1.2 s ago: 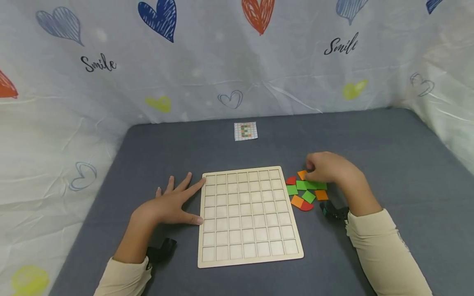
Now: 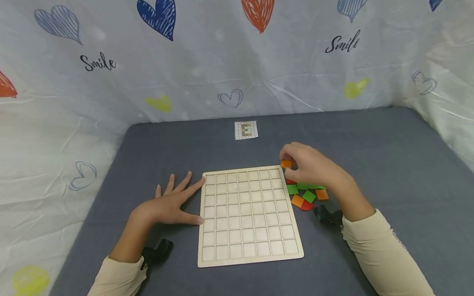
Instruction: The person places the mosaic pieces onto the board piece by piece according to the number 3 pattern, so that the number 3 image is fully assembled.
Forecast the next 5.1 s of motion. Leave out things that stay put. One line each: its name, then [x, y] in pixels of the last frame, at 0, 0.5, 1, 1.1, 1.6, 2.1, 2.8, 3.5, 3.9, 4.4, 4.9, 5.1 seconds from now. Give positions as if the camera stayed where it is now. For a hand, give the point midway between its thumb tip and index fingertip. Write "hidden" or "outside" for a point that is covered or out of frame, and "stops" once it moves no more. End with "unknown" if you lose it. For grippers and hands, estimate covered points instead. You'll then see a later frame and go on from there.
orange square tile: [287, 164] [267, 177] [259, 186] [258, 186] stops
green square tile: [321, 187] [321, 187] [321, 187] [321, 187] [321, 187] [321, 187] [321, 187] [323, 185] [318, 178] [317, 176] [308, 175] [301, 177]
right hand: [284, 168] [265, 182] [256, 189] [256, 190] [255, 190] [255, 190] [255, 190] [322, 180] [323, 177] [323, 176] [312, 177] [306, 180]

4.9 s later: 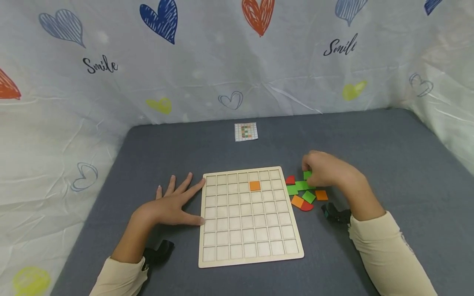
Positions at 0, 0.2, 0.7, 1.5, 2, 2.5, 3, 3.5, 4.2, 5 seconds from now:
green square tile: [307, 175] [301, 177] [279, 179] [251, 186] [245, 187] stops
right hand: [311, 178] [305, 181] [280, 182] [252, 188] [244, 190] [241, 190] [248, 185] [294, 176] [302, 183] [289, 183]

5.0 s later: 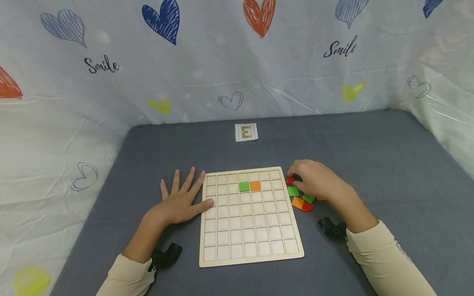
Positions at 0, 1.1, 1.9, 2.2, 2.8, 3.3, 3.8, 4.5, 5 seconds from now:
red quarter-circle tile: [290, 180] [286, 178] [256, 182] [247, 185] [234, 189] stops
right hand: [289, 183] [286, 181] [258, 183] [248, 185] [234, 190] [233, 193] [247, 203] [300, 200] [305, 202]

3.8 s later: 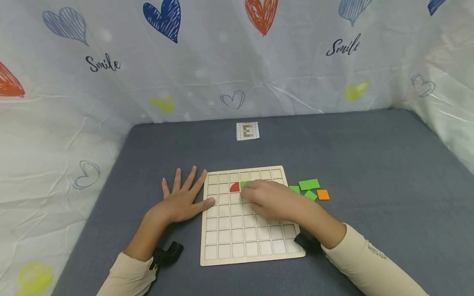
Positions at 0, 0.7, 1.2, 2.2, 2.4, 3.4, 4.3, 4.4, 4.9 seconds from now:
green square tile: [310, 196] [310, 196] [311, 196] [312, 197] [310, 195] [270, 197] [241, 201] [239, 200] [234, 199]
right hand: [248, 202] [302, 199] [307, 202] [312, 199] [310, 198] [271, 197] [244, 203] [243, 202] [234, 203]

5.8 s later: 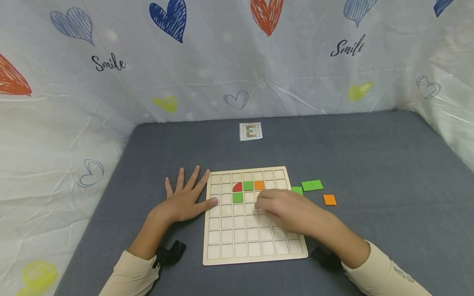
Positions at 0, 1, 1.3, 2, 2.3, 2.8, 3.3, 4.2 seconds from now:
orange square tile: [330, 200] [329, 200] [329, 199] [321, 201] [315, 202] [299, 203] [281, 206] [260, 208]
right hand: [261, 212] [324, 204] [324, 202] [316, 205] [311, 204] [293, 205] [278, 209] [258, 211]

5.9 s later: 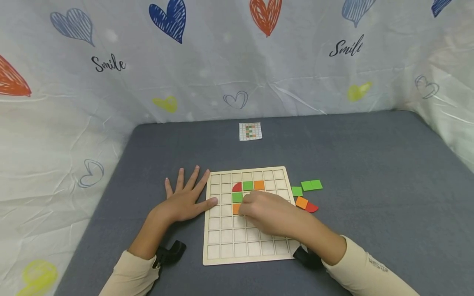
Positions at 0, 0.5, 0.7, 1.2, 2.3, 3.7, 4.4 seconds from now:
green square tile: [297, 191] [297, 191] [297, 191] [297, 191] [292, 192] [253, 208] [249, 208]
right hand: [244, 218] [279, 201] [289, 195] [299, 194] [292, 195] [255, 209] [255, 213]

